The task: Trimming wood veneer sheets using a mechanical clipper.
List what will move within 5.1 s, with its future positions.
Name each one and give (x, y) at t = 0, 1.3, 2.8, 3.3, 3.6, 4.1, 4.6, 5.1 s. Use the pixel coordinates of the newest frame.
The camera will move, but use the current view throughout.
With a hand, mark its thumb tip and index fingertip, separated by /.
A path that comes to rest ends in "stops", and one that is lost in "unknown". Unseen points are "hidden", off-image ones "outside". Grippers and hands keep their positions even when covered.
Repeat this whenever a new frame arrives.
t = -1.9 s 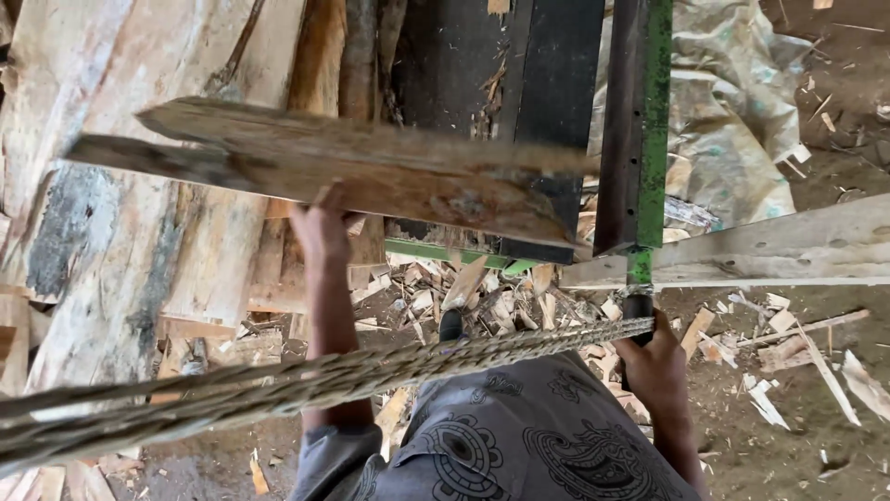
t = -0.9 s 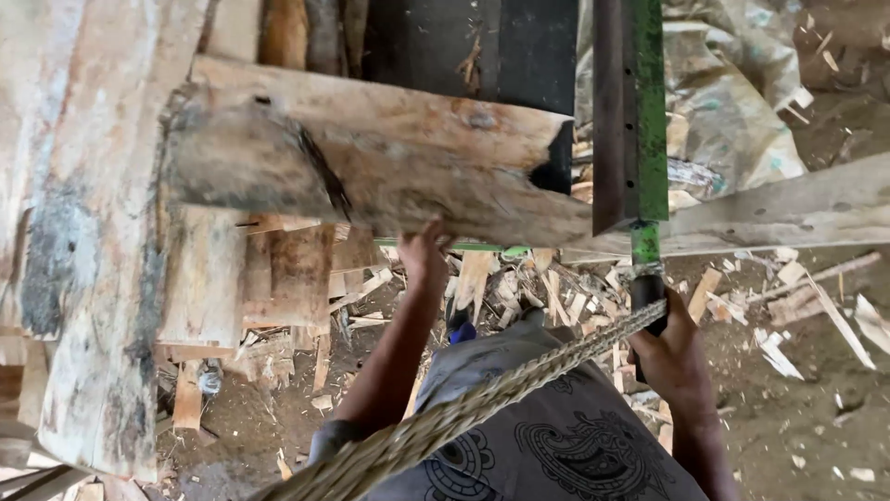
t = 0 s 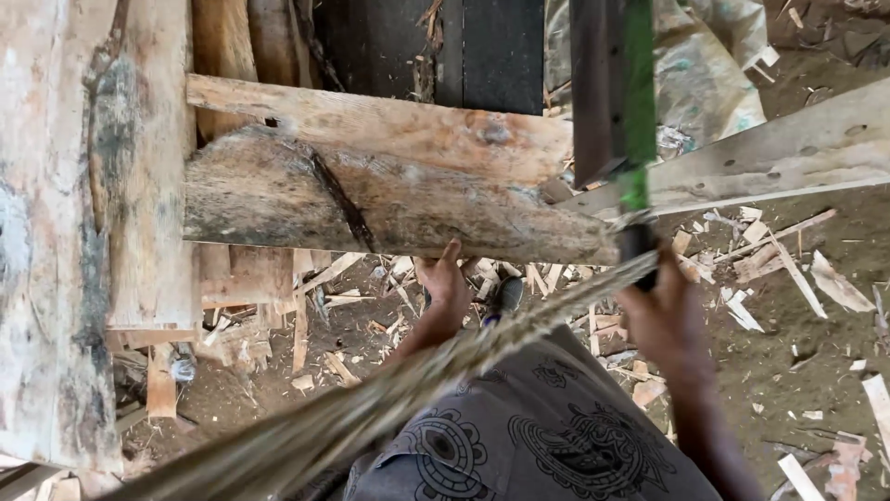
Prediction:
short notched brown veneer sheet: (387, 174) (475, 7) (482, 26) (481, 15) (490, 17) (459, 3) (355, 69) (354, 70)
green clipper blade lever with black handle: (622, 77) (609, 50) (594, 70) (611, 51) (585, 58) (593, 50) (597, 49) (605, 54)
left hand: (456, 242)/(432, 234) (429, 93)/(393, 78) (434, 201)/(418, 166) (440, 199)/(418, 165) (439, 193)/(430, 167) (388, 165)/(390, 146) (289, 233)/(293, 214) (236, 237)/(240, 211)
right hand: (607, 267)/(620, 237) (594, 285)/(600, 270) (587, 296)/(603, 269) (605, 294)/(616, 265) (566, 280)/(581, 260) (584, 293)/(596, 269) (587, 293)/(599, 274) (596, 293)/(609, 270)

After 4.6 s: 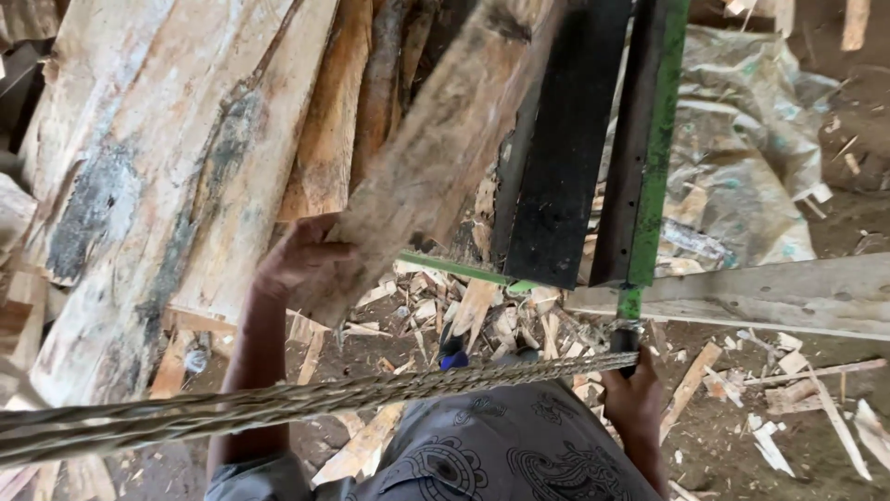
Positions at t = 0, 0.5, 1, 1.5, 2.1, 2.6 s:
short notched brown veneer sheet: (442, 132) (442, 133) (434, 182) (428, 185) (401, 167) (422, 165)
green clipper blade lever with black handle: (645, 153) (652, 159) (658, 165) (657, 163) (641, 166) (692, 160)
left hand: (354, 253)/(359, 238) (311, 247)/(319, 226) (371, 297)/(369, 282) (406, 239)/(414, 235) (367, 212)/(370, 209) (386, 196)/(386, 196)
right hand: (606, 362)/(619, 348) (615, 363)/(629, 345) (623, 360)/(630, 343) (626, 365)/(635, 346) (606, 360)/(625, 335) (667, 359)/(685, 350)

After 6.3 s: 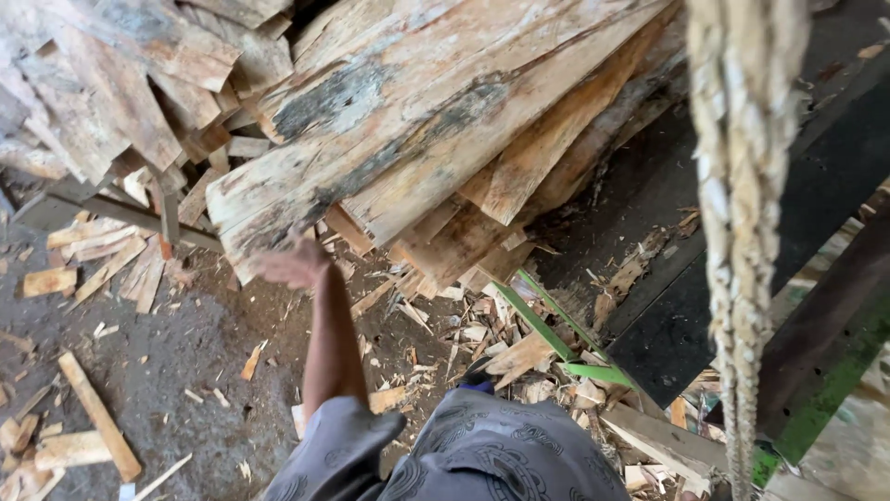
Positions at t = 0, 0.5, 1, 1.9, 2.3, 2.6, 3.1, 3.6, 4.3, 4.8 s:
green clipper blade lever with black handle: hidden hidden (847, 409) (818, 412) hidden hidden hidden hidden outside outside
long pale veneer sheet with dark patches: (424, 84) (409, 100) (444, 93) (354, 162) (386, 122) (434, 89) (490, 92) (516, 102) (632, 166) (718, 287)
dark rotten veneer fragment: (331, 100) (321, 119) (355, 110) hidden hidden (383, 90) (416, 122) (434, 154) (574, 205) (638, 299)
left hand: (289, 228)/(249, 257) (199, 267)/(203, 268) (270, 265)/(280, 258) (295, 216)/(303, 216) (263, 208)/(282, 211) (225, 212)/(245, 220) (306, 181)/(286, 173) (336, 211)/(346, 214) (520, 319)/(526, 308) (575, 381)/(582, 367)

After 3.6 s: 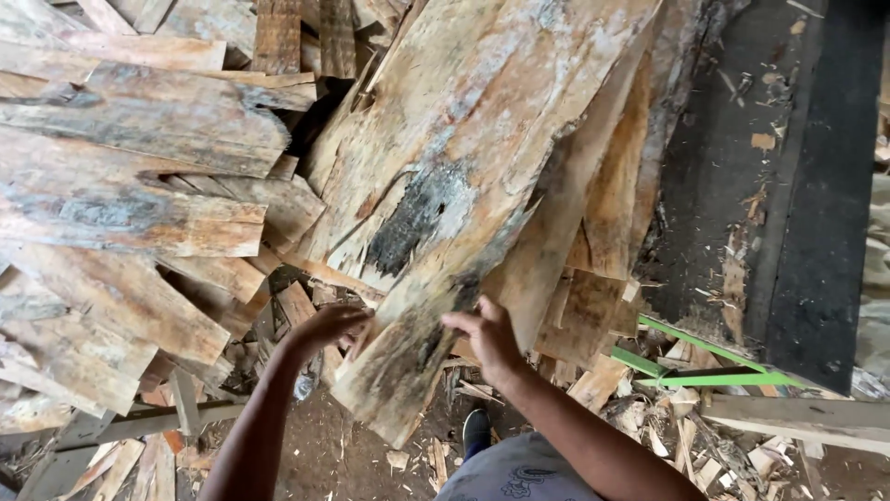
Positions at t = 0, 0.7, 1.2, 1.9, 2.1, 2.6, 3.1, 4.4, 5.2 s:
long pale veneer sheet with dark patches: (494, 153) (617, 172) (728, 246) (731, 225) (751, 227) (770, 220) (764, 206) (777, 190) (760, 194)
dark rotten veneer fragment: (421, 218) (586, 225) (677, 284) (676, 299) (703, 275) (737, 274) (722, 270) (738, 238) (730, 233)
left hand: (368, 315)/(373, 311) (589, 352)/(584, 337) (645, 384)/(643, 367) (673, 397)/(664, 384) (683, 391)/(670, 378) (710, 401)/(700, 384) (724, 374)/(725, 362) (726, 325)/(719, 320) (723, 316)/(719, 310)
right hand: (448, 318)/(456, 309) (728, 325)/(716, 329) (762, 412)/(773, 414) (875, 450)/(857, 435) outside outside outside (827, 478)/(857, 442) outside

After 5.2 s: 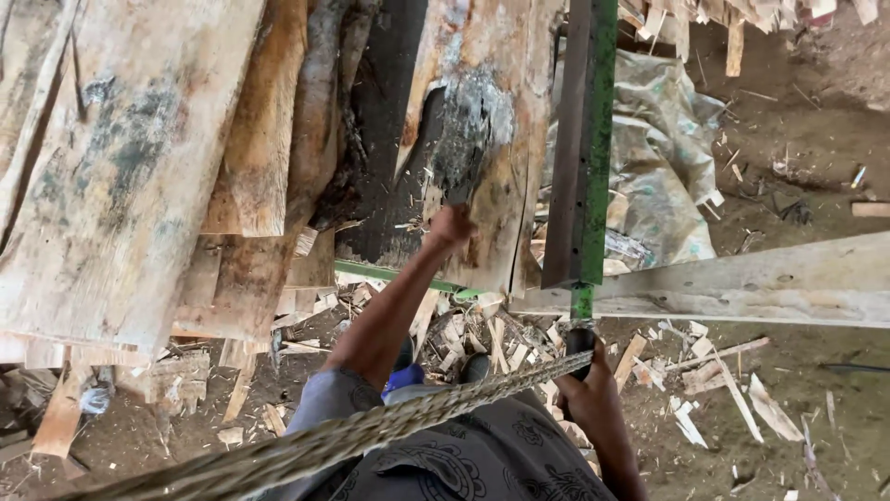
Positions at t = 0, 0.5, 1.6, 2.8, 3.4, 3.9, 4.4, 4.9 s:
green clipper blade lever with black handle: (585, 153) (591, 116) (586, 116) (588, 140) (581, 150) (626, 178) (653, 168) (653, 168)
long pale veneer sheet with dark patches: (494, 84) (488, 70) (484, 69) (489, 84) (491, 82) (484, 102) (475, 113) (484, 108)
dark rotten veneer fragment: (463, 139) (458, 146) (455, 146) (458, 161) (462, 150) (451, 157) (437, 168) (451, 171)
left hand: (471, 229)/(465, 225) (464, 247)/(466, 242) (457, 256)/(454, 253) (462, 264)/(460, 258) (462, 253)/(469, 247) (454, 256)/(444, 251) (458, 279)/(449, 273) (463, 282)/(447, 280)
right hand: (558, 371)/(580, 334) (580, 366)/(594, 327) (586, 356)/(601, 320) (572, 358)/(592, 322) (535, 348)/(547, 332) (572, 366)/(574, 345) (501, 327)/(501, 310) (526, 374)/(529, 367)

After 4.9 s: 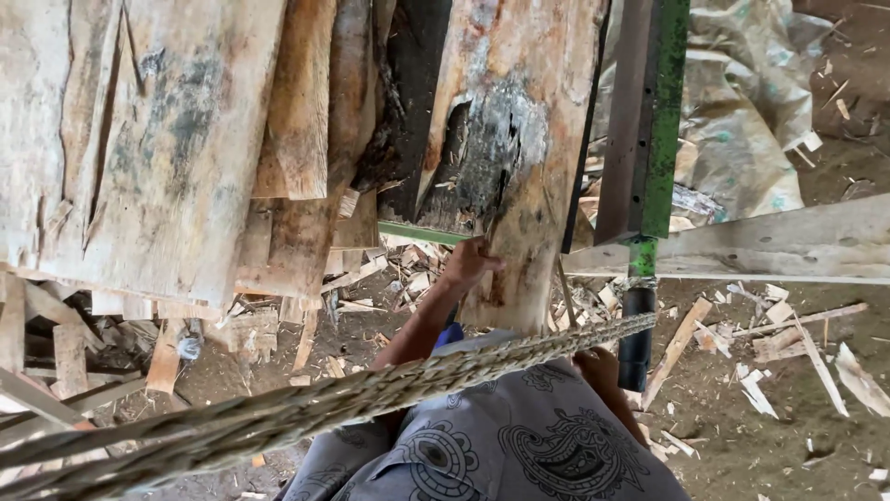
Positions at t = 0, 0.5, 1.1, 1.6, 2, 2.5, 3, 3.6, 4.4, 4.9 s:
long pale veneer sheet with dark patches: (521, 84) (538, 83) (547, 82) (549, 83) (528, 75) (532, 65) (526, 27) (526, 4) (340, 54) (294, 99)
dark rotten veneer fragment: (489, 150) (498, 158) (498, 139) (453, 63) (827, 139) hidden hidden hidden hidden hidden
left hand: (504, 261)/(488, 260) (488, 209)/(477, 221) (489, 163)/(479, 165) (434, 104)/(424, 86) (627, 162)/(604, 102) (593, 135)/(550, 99) (557, 81)/(553, 75) (556, 44)/(539, 13) (325, 72)/(294, 11) (242, 80)/(214, 64)
right hand: (573, 358)/(576, 351) (558, 309)/(556, 310) (555, 305)/(556, 315) (554, 306)/(555, 311) (539, 326)/(538, 304) (533, 298)/(541, 279) (544, 304)/(545, 271) (505, 308)/(509, 270) (539, 308)/(517, 280) (546, 320)/(527, 290)

